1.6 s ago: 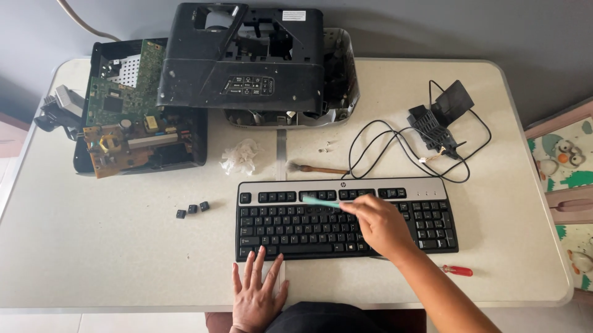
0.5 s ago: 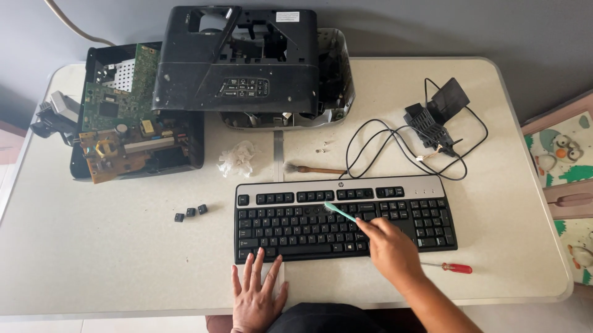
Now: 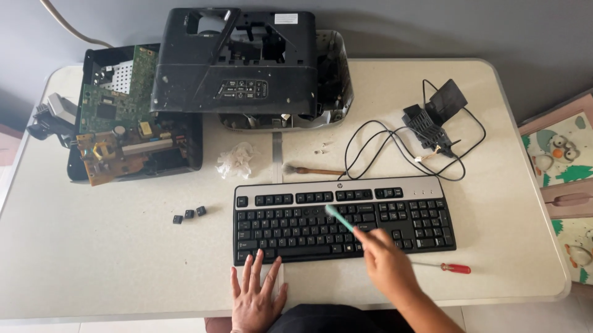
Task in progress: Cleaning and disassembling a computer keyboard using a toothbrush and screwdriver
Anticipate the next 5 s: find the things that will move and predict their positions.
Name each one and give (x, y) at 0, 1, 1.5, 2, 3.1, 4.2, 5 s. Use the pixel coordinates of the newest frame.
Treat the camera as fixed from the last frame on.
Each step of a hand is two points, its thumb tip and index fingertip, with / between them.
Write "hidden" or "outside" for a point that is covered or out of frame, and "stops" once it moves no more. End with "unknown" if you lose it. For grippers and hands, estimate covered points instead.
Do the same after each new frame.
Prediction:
mint green toothbrush: (352, 228) (354, 222) (364, 225) (357, 228) (353, 220) (362, 219) (348, 209)
right hand: (367, 249)/(355, 227) (368, 235)/(354, 223) (380, 235)/(363, 224) (373, 237)/(357, 228) (370, 227)/(354, 220) (379, 234)/(366, 217) (366, 216)/(350, 208)

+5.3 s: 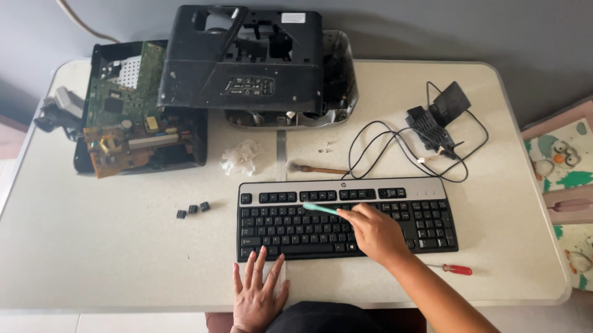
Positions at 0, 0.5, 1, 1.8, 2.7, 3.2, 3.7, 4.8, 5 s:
mint green toothbrush: (338, 213) (348, 248) (356, 275) (356, 270) (305, 247) (329, 278) (339, 270) (338, 276) (338, 268)
black keycap: (181, 215) (181, 215) (181, 215) (234, 239) (257, 256) (288, 257) (294, 260) stops
left hand: (286, 281)/(282, 256) (279, 277)/(275, 257) (191, 222)/(178, 197) (242, 243)/(225, 230) (262, 263)/(253, 250) (285, 261)/(264, 234) (300, 263)/(274, 236) (296, 263)/(285, 242) (300, 262)/(284, 241)
right hand: (352, 219)/(340, 211) (368, 263)/(355, 248) (372, 290)/(361, 274) (370, 284)/(361, 265) (326, 262)/(306, 245) (347, 292)/(332, 274) (359, 286)/(343, 265) (356, 292)/(341, 271) (356, 285)/(343, 263)

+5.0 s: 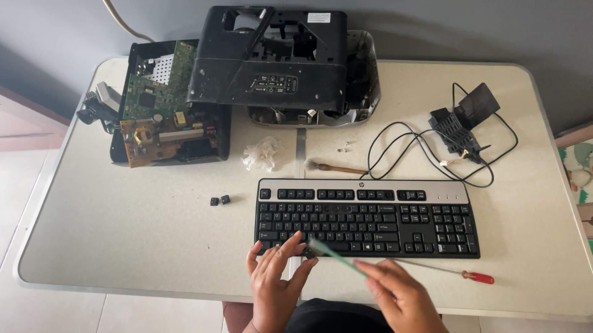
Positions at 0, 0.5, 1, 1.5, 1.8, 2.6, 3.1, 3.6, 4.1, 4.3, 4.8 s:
mint green toothbrush: (350, 265) (349, 270) (354, 268) (351, 270) (343, 276) (365, 268) (352, 272) (352, 273) (357, 281) (359, 278) (354, 278)
black keycap: (309, 253) (305, 248) (308, 254) (307, 253) (303, 250) (321, 258) (320, 263) (317, 262) (316, 262) (315, 259) (328, 278)
left hand: (313, 257)/(298, 236) (302, 255)/(302, 242) (304, 261)/(308, 243) (302, 260)/(303, 244) (299, 257)/(299, 243) (327, 265)/(320, 250) (316, 267)/(318, 258) (317, 268)/(315, 256) (322, 266)/(314, 259) (321, 262)/(314, 254) (337, 284)/(326, 246)
right hand: (368, 284)/(355, 261) (366, 289)/(354, 266) (370, 289)/(357, 265) (367, 291)/(356, 269) (361, 294)/(346, 274) (378, 284)/(369, 263) (373, 285)/(357, 266) (373, 280)/(355, 268) (376, 291)/(361, 278) (369, 286)/(360, 267) (329, 287)/(324, 271)

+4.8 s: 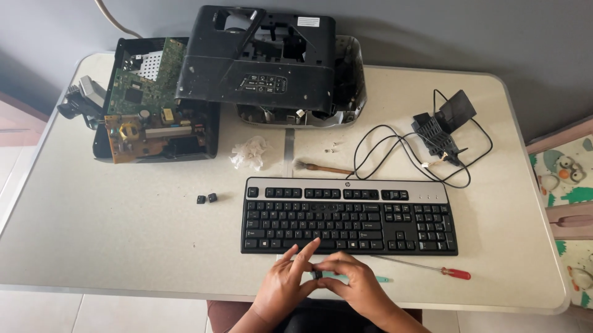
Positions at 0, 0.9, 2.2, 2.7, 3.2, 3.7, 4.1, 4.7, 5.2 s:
black keycap: (317, 273) (321, 206) (315, 205) (313, 205) (314, 207) hidden hidden hidden (319, 205)
left hand: (326, 280)/(315, 241) (308, 257)/(306, 240) (303, 252)/(307, 240) (302, 253)/(308, 240) (303, 255)/(308, 242) (310, 254)/(304, 228) (316, 233)/(307, 204) stops
right hand: (317, 282)/(312, 266) (321, 210)/(321, 202) (319, 212)/(315, 196) (322, 229)/(310, 206) (329, 230)/(311, 207) (326, 229)/(311, 206) (325, 231)/(312, 207) (324, 208)/(316, 198) (319, 209)/(321, 202)

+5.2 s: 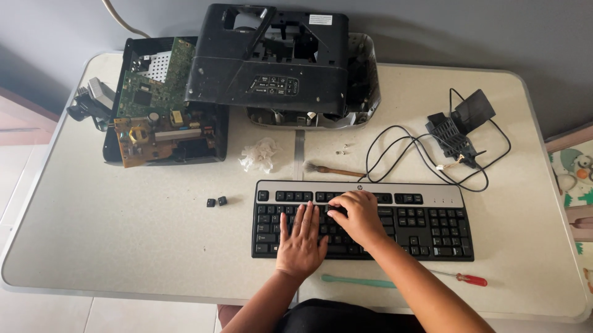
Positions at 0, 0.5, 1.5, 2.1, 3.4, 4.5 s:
left hand: (327, 237)/(317, 208) (327, 237)/(317, 208) (326, 237)/(322, 208) (327, 236)/(324, 209) (330, 240)/(318, 212) (289, 265)/(275, 236)
right hand: (329, 213)/(331, 206) (326, 210)/(328, 203) (326, 212)/(325, 208) (338, 230)/(328, 208) (348, 226)/(333, 200) (327, 215)/(334, 211)

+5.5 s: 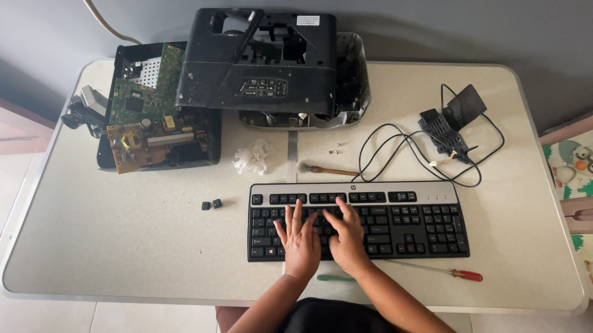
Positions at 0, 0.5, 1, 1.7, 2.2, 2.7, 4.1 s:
mint green toothbrush: (350, 279) (350, 279) (350, 279) (350, 279) (350, 279) (352, 281) (361, 301)
black keycap: (206, 205) (206, 205) (206, 205) (206, 205) (208, 208) (311, 274) (321, 277)
left hand: (313, 232)/(317, 215) (309, 232)/(306, 209) (290, 243)/(287, 221) (215, 214)/(202, 197) (214, 214)/(207, 204) (317, 283)/(313, 258) (328, 286)/(321, 267)
right hand: (339, 237)/(323, 213) (343, 234)/(327, 206) (342, 226)/(323, 210) (336, 258)/(330, 247) (387, 283)/(379, 276) (354, 291)/(353, 277) (362, 308)/(355, 293)

